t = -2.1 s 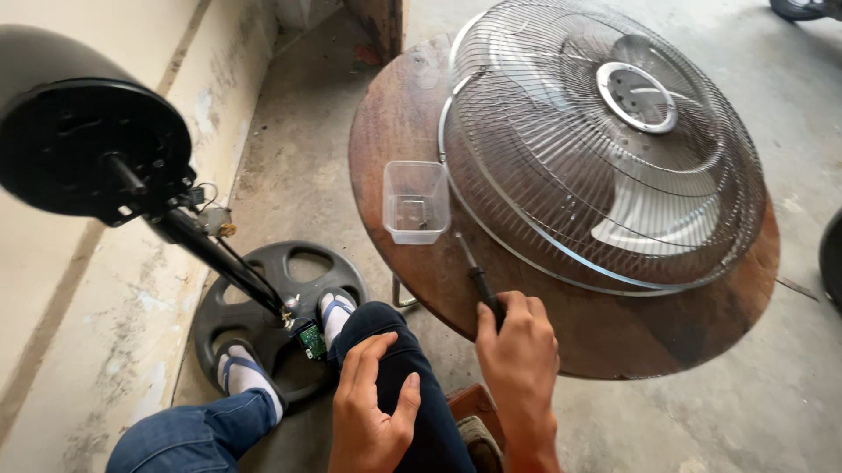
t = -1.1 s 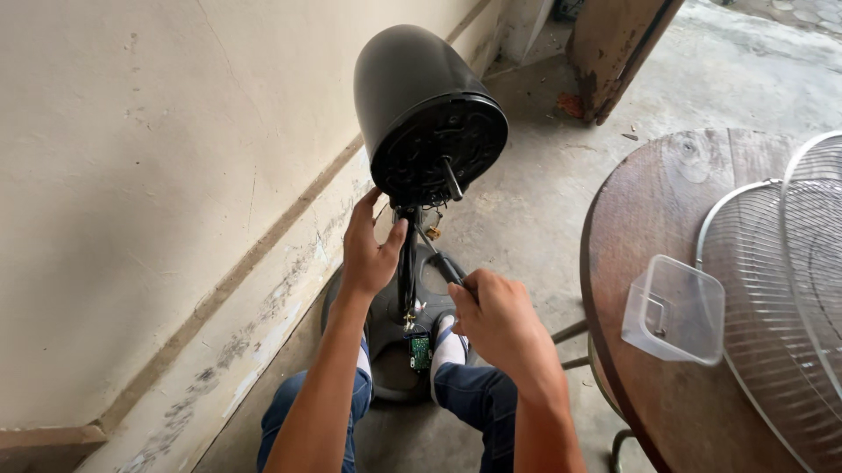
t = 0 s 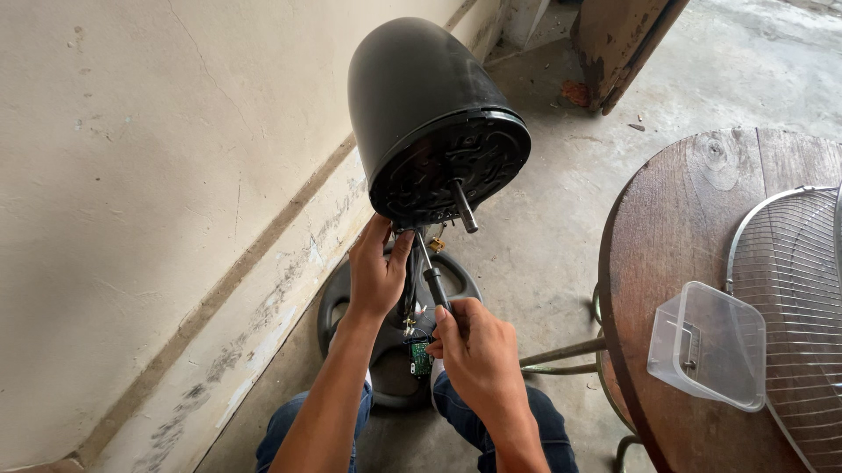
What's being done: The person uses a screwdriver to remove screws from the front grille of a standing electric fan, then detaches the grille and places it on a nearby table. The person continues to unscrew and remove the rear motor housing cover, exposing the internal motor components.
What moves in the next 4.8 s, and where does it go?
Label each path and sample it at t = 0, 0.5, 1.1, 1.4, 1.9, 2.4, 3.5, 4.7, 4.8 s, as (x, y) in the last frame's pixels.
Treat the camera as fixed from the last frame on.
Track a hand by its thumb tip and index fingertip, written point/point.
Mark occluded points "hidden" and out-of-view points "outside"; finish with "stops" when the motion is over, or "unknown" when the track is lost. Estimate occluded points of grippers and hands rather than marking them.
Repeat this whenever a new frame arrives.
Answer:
black-handled screwdriver: (434, 281) (430, 281) (430, 281) (429, 280) (429, 280) (424, 284) stops
right hand: (441, 309)/(440, 318) (438, 309)/(437, 318) (438, 310)/(436, 320) (435, 308)/(434, 318) (435, 309)/(433, 318) (445, 293)/(423, 316) (428, 290)/(413, 306) (436, 280)/(409, 297) (424, 282)/(413, 294)

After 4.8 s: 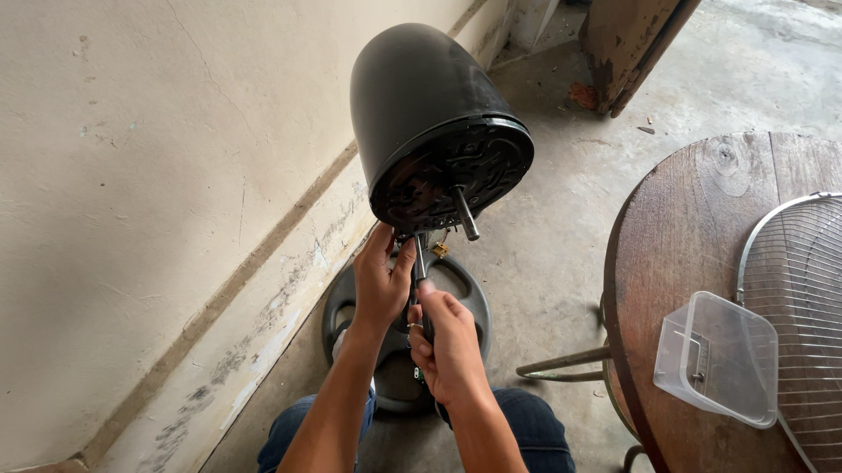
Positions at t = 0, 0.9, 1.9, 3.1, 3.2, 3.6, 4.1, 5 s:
left hand: (414, 237)/(407, 214) (414, 238)/(407, 216) (413, 237)/(407, 214) (407, 234)/(404, 215) (406, 232)/(397, 220) (420, 233)/(416, 251) (421, 232)/(420, 258) (407, 239)/(419, 241)
right hand: (429, 289)/(418, 301) (438, 283)/(414, 303) (435, 284)/(413, 304) (434, 290)/(418, 293) (426, 291)/(427, 290) (430, 294)/(437, 290) (436, 295)/(441, 293) (435, 290)/(423, 282)

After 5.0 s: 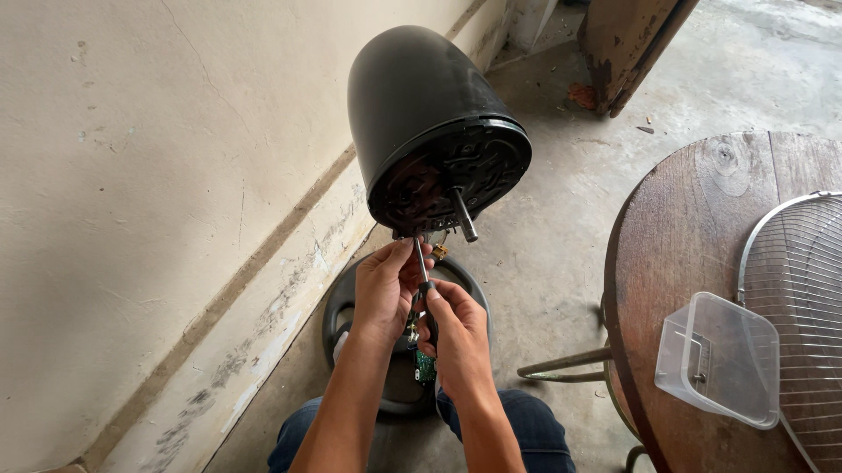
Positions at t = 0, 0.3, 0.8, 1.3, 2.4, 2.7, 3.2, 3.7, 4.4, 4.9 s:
right hand: (433, 291)/(421, 283) (429, 289)/(419, 282) (441, 299)/(411, 307) (425, 308)/(416, 312) (432, 320)/(418, 323) (419, 324)/(412, 329) (425, 327)/(421, 329) (436, 325)/(410, 321) (435, 322)/(413, 316) (430, 331)/(411, 314)

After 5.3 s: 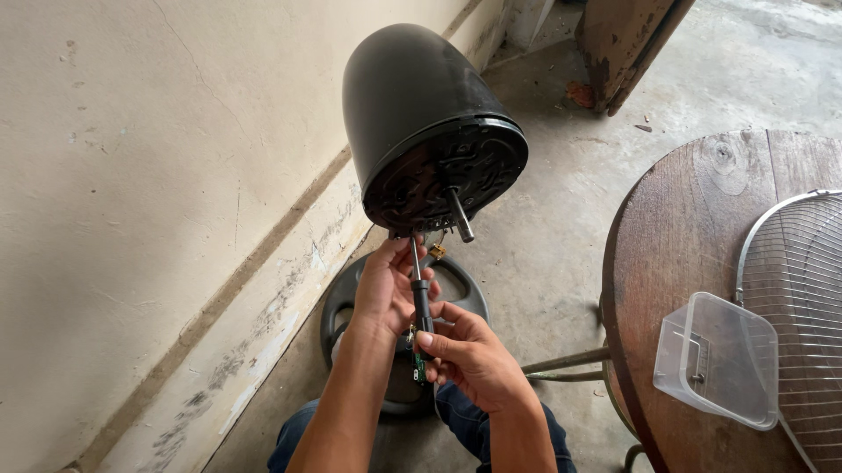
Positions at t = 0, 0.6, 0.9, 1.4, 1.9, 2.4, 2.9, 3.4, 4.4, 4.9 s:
left hand: (402, 234)/(413, 245) (409, 254)/(409, 236) (416, 256)/(408, 229) (414, 253)/(407, 229) (416, 253)/(408, 225) (414, 253)/(409, 227) (412, 253)/(409, 229) (413, 253)/(410, 227) (410, 250)/(407, 230) (410, 250)/(409, 235)
right hand: (421, 332)/(417, 320) (428, 330)/(411, 326) (428, 332)/(411, 329) (431, 330)/(414, 324) (430, 329)/(419, 331) (437, 326)/(426, 326) (437, 328)/(427, 326) (441, 326)/(426, 326) (437, 323)/(422, 321) (432, 324)/(422, 324)

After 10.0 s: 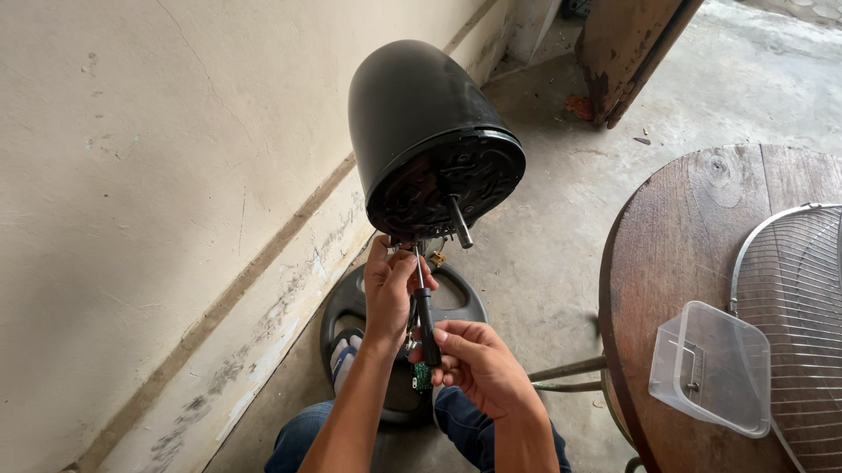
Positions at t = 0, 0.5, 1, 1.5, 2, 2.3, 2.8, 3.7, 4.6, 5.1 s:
black-handled screwdriver: (424, 305) (427, 305) (430, 305) (430, 303) (431, 306) (429, 306) (430, 306) (429, 308) (435, 329) (449, 349)
small metal screw: hidden hidden hidden hidden hidden hidden hidden hidden (410, 252) (438, 288)
left hand: (411, 254)/(412, 241) (412, 254)/(412, 241) (413, 256)/(413, 244) (416, 256)/(416, 245) (416, 258)/(417, 248) (413, 259)/(415, 248) (410, 251)/(413, 254) (405, 247)/(416, 255) (404, 253)/(409, 254) (438, 298)/(436, 288)
right hand: (439, 328)/(425, 336) (441, 325)/(424, 333) (440, 324)/(421, 330) (442, 328)/(431, 327) (444, 330)/(436, 328) (437, 331)/(430, 333) (432, 337)/(435, 328) (428, 340)/(437, 330) (455, 355)/(443, 339) (461, 363)/(449, 353)

